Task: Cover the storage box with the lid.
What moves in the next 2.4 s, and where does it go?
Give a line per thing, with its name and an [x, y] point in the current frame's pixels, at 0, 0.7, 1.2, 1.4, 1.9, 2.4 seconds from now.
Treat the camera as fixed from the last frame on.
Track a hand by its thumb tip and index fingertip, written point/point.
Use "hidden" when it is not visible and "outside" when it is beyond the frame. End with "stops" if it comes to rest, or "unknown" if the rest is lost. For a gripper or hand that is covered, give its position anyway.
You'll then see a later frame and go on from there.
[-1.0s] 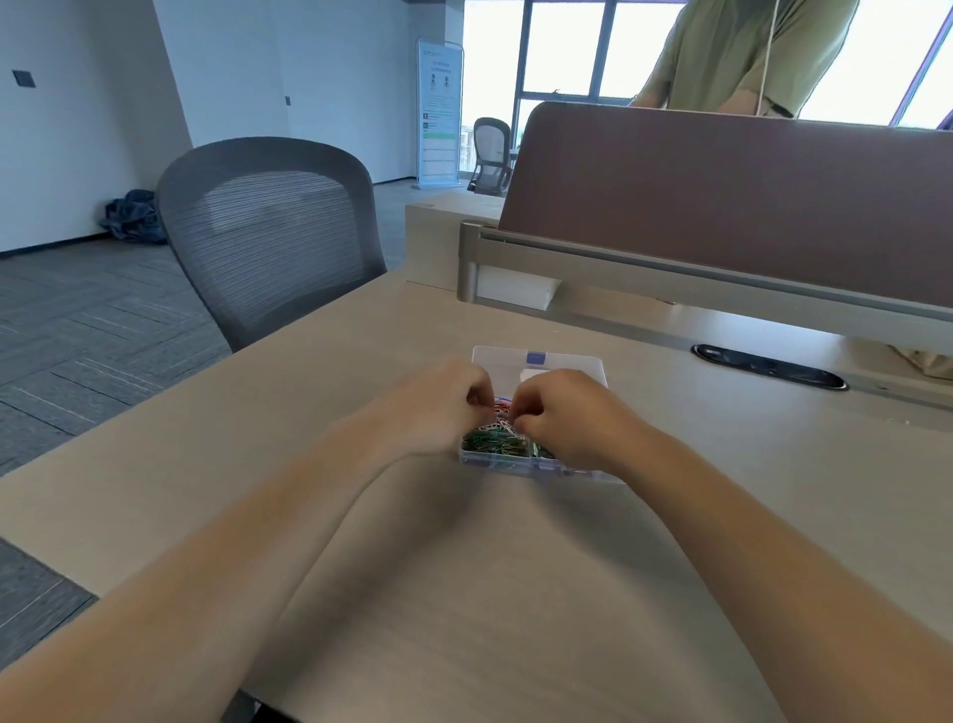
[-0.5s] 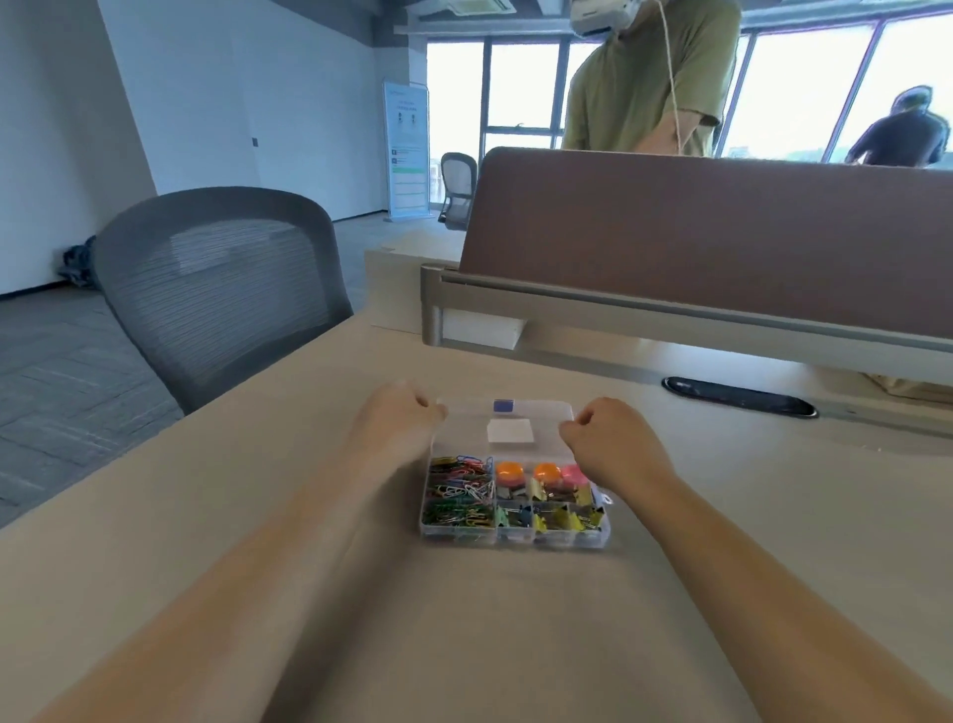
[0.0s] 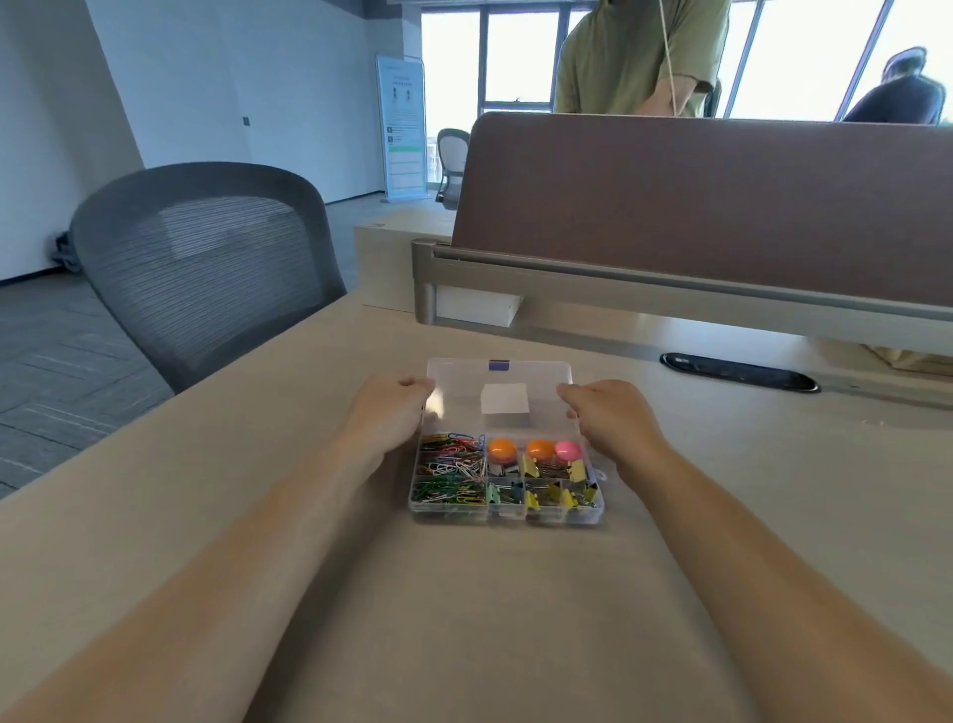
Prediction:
clear plastic storage box with hinged lid: [503, 432] [508, 452] [511, 478] stops
left hand: [429, 376]/[434, 406] [424, 367]/[433, 405] [433, 471]/[445, 440] [444, 476]/[450, 444] [498, 495]/[477, 456] [507, 515]/[477, 456]
right hand: [562, 382]/[570, 412] [596, 366]/[592, 428] [565, 455]/[580, 440] [569, 483]/[567, 450] [518, 504]/[531, 468] [514, 521]/[528, 466]

